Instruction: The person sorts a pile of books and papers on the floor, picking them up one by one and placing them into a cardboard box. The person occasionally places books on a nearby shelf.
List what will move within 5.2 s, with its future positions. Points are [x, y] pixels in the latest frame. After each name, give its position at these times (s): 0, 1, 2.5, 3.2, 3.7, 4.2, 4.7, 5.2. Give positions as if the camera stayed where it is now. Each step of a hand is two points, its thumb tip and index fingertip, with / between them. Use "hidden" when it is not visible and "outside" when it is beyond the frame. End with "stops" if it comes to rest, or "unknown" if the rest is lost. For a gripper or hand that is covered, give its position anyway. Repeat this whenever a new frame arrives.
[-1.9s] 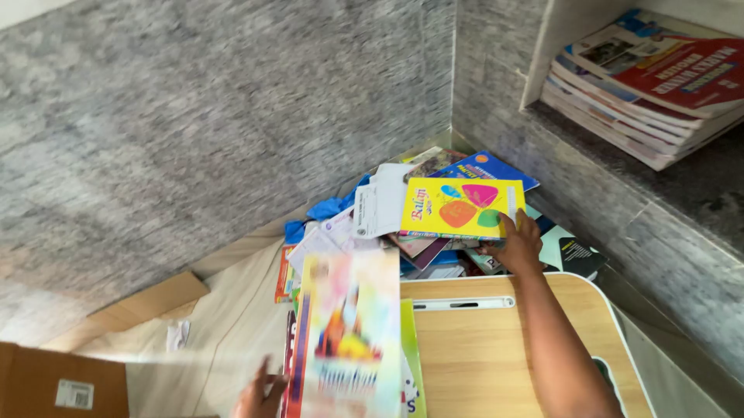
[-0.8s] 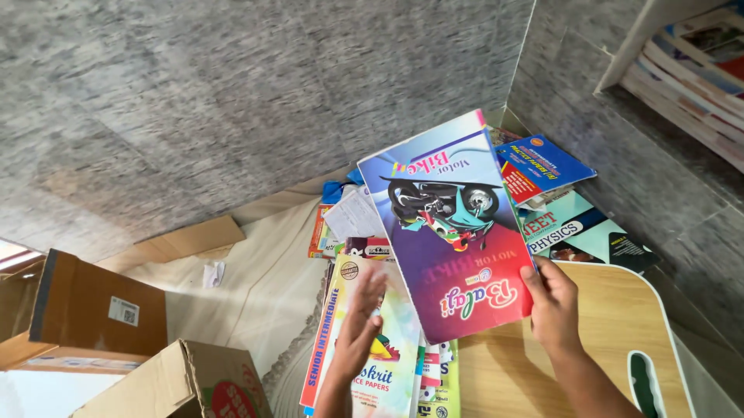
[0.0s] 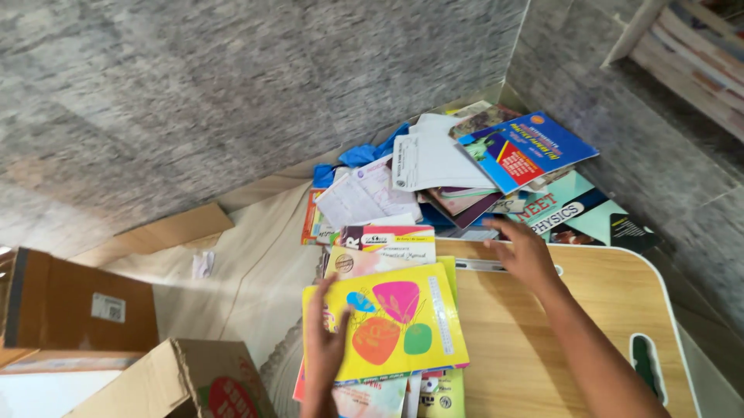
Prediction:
yellow Balaji notebook: [385, 323] [359, 317] stops
blue book with Statue of Liberty cover: [525, 151] [442, 256] [372, 325] [372, 325] [372, 325] [372, 325] hidden hidden
Physics Baby BulletQ book: hidden hidden hidden hidden [398, 284] [374, 311] [382, 306] [382, 306]
left hand: [352, 312]/[331, 280] [381, 325]/[350, 293] [409, 196]/[404, 196] [413, 159]/[418, 164] [340, 322]/[344, 332] [314, 375]/[305, 344] [454, 231]/[446, 200] [462, 176]/[460, 179]
right hand: [488, 243]/[489, 222] [463, 331]/[441, 316] [492, 236]/[491, 232] [493, 236]/[492, 231] [504, 230]/[497, 222] [498, 238]/[496, 227] [493, 239]/[500, 248] [500, 241]/[500, 247]

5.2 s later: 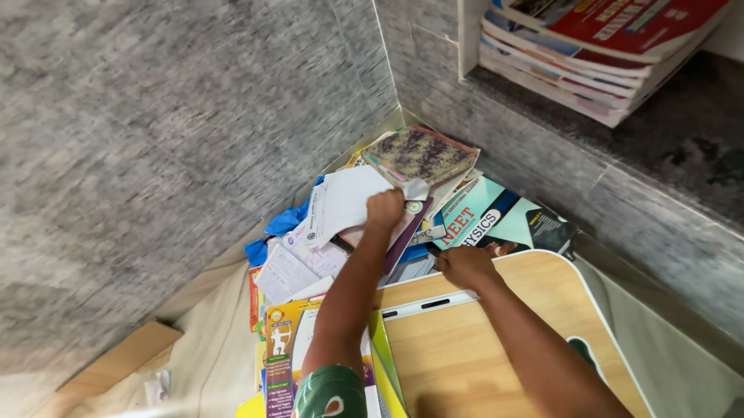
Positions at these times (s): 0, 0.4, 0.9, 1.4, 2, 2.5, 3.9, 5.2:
bunch of white paper sheets: [352, 201] [344, 191] [284, 215] [245, 240] [183, 247] [281, 252] [276, 264] [276, 264]
black and purple graph book: [403, 236] [403, 236] [403, 236] [403, 236] [403, 236] [403, 236] [446, 313] outside
left hand: [397, 198]/[396, 201] [347, 185]/[347, 183] [256, 247]/[254, 239] [185, 280]/[190, 279] [234, 246]/[231, 233] [329, 262]/[323, 250] [384, 372]/[393, 348] [701, 337]/outside
right hand: [438, 264]/[442, 269] [435, 261]/[440, 267] [430, 260]/[433, 259] [439, 262]/[441, 258] [439, 263]/[441, 256] [425, 265]/[430, 256] [570, 354]/[541, 286] outside

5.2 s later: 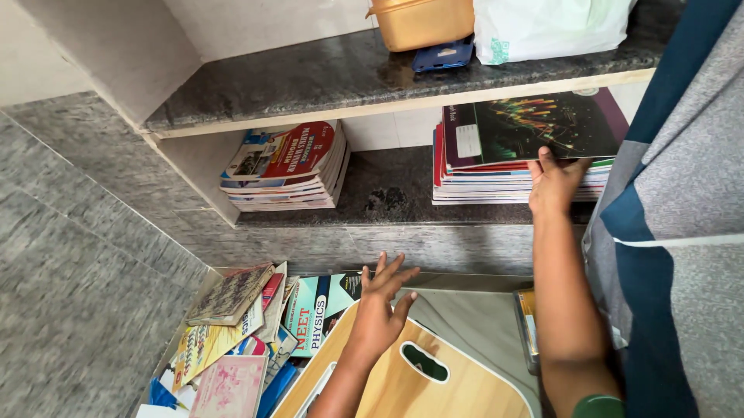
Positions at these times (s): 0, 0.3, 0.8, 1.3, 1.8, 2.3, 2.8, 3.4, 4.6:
left hand: [413, 296]/[417, 271] [355, 329]/[356, 300] [267, 411]/[265, 406] outside outside [283, 412]/outside [279, 414]/outside [262, 411]/[259, 401] [255, 411]/[238, 398]
right hand: [540, 156]/[579, 140] [503, 174]/[573, 162] [319, 343]/[325, 337] [329, 356]/[342, 354] [322, 357]/[336, 359] [328, 348]/[343, 350] [309, 342]/[309, 323] [295, 327]/[290, 317] [315, 296]/[312, 284]

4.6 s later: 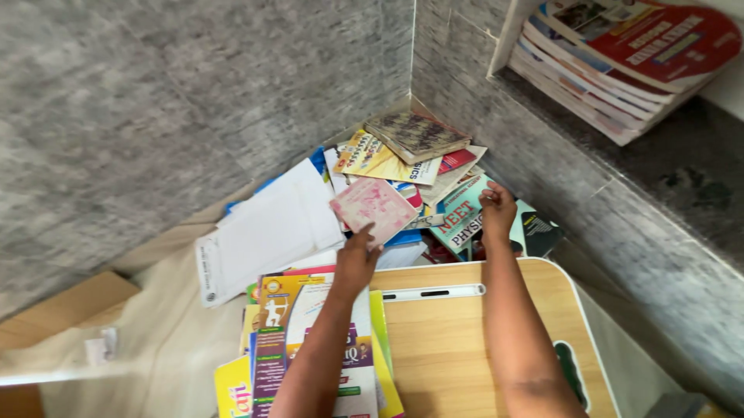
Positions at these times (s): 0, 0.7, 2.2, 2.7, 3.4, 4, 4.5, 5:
teal NEET Physics book with yellow companion book: [479, 217] [494, 220] [497, 215] [502, 212] [653, 138] [326, 359] [333, 386] [344, 362]
left hand: [379, 249]/[373, 228] [387, 252]/[366, 212] [396, 267]/[391, 254] [396, 266]/[391, 253] [402, 247]/[397, 227] [227, 360]/[241, 340] [264, 366]/[236, 336] [393, 260]/[371, 229]
right hand: [479, 198]/[486, 185] [477, 199]/[495, 183] [531, 217]/[534, 222] [537, 210]/[540, 209] [725, 238]/[728, 211] [391, 322]/[399, 284] [393, 349]/[392, 305] [434, 247]/[426, 226]

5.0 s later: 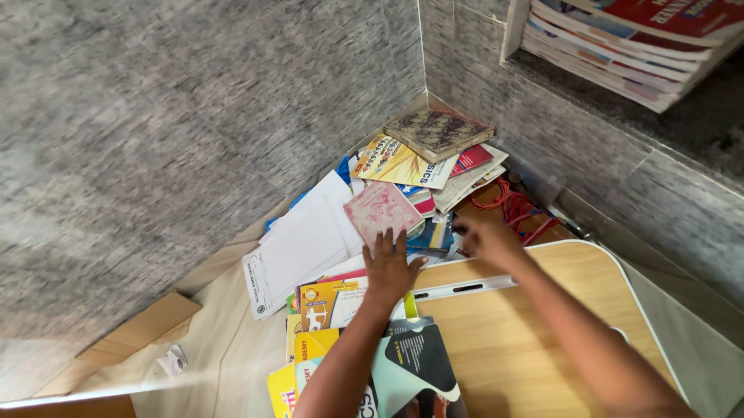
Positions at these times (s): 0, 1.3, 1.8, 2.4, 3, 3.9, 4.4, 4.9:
yellow physics manual with bunch of thin books: [403, 165] [454, 127] [457, 89] [424, 154] stops
pink Junior Inter book: hidden [416, 209] [416, 209] [429, 170] [444, 124] [490, 168] [410, 178] [408, 221]
left hand: [425, 261]/[401, 232] [416, 280]/[400, 256] [417, 280]/[400, 257] [420, 283]/[407, 259] [425, 282]/[412, 256] [418, 282]/[408, 260] [368, 232]/[392, 219] [377, 234]/[393, 216]
right hand: [466, 245]/[456, 225] [502, 139]/[507, 131] [490, 146]/[486, 131] [415, 229]/[394, 210] [492, 134]/[494, 135] [515, 192]/[528, 181] [469, 218]/[462, 214] [473, 242]/[471, 223]

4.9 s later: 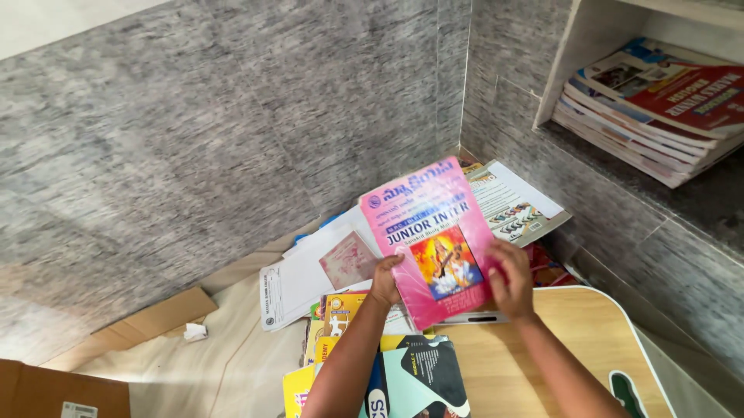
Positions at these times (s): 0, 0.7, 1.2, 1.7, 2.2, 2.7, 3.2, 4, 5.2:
teal NEET Physics book with yellow companion book: [398, 379] [398, 379] [398, 379] [398, 379] [398, 379] [398, 379] [398, 379] outside [419, 400]
pink Junior Inter book: [432, 244] [495, 235] [571, 358] [525, 378] stops
left hand: [402, 254]/[417, 241] [416, 256]/[429, 242] [446, 303]/[446, 285] [441, 302]/[439, 285] [400, 248]/[404, 229] [338, 342]/[335, 324] [356, 357]/[340, 335] [320, 390]/[320, 379] [296, 385]/[255, 371]
right hand: [491, 267]/[490, 250] [541, 258]/[549, 231] [613, 373]/[610, 350] [572, 334]/[587, 309] [467, 322]/[466, 294] [470, 326]/[468, 296] [469, 326]/[468, 298] [448, 346]/[439, 333] [419, 395]/[410, 356]

